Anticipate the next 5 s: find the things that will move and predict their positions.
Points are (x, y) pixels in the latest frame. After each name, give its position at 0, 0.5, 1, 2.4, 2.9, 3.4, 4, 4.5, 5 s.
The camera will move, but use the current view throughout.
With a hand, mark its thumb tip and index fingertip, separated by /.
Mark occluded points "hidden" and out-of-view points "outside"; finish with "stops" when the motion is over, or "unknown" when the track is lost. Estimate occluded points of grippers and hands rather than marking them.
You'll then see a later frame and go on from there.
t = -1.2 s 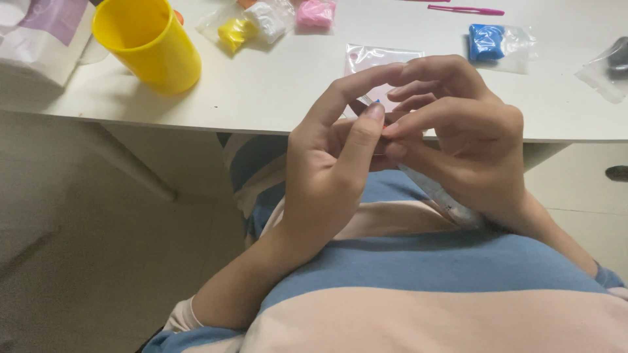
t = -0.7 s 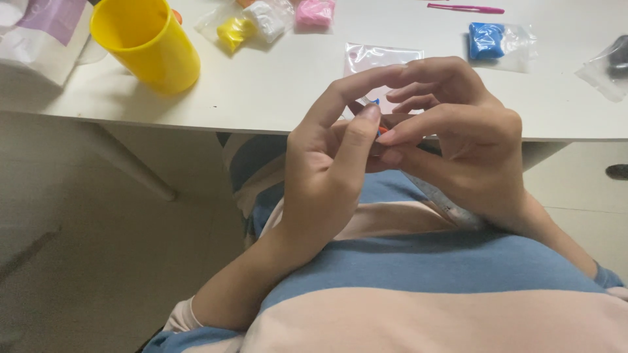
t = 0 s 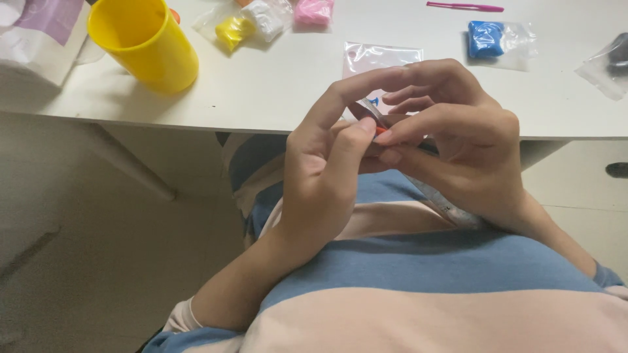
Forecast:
metal ruler: (419, 179) (420, 181) (415, 158) (414, 175) (416, 177) (415, 172) (420, 171) stops
left hand: (366, 123)/(399, 76) (365, 123)/(400, 80) (377, 126)/(397, 76) (368, 128)/(397, 70) (384, 132)/(397, 65) (375, 143)/(397, 64) (384, 139)/(401, 64) (390, 140)/(404, 67) (391, 143)/(406, 69)
right hand: (382, 153)/(384, 137) (389, 157)/(396, 142) (395, 162)/(398, 137) (387, 146)/(399, 135) (388, 146)/(405, 137) (405, 142)/(407, 121) (399, 125)/(413, 105) (400, 131)/(411, 103) (406, 122)/(405, 105)

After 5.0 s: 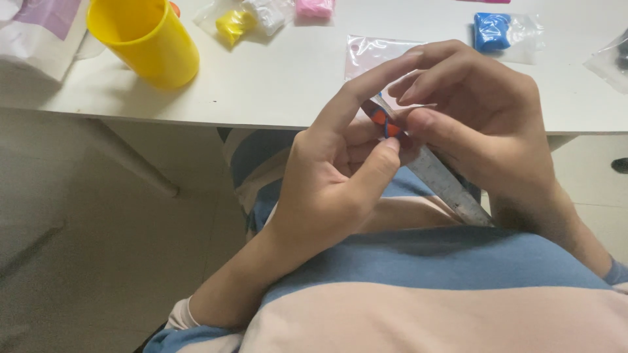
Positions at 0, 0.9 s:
right hand: (410, 117)/(409, 100) (390, 109)/(385, 76)

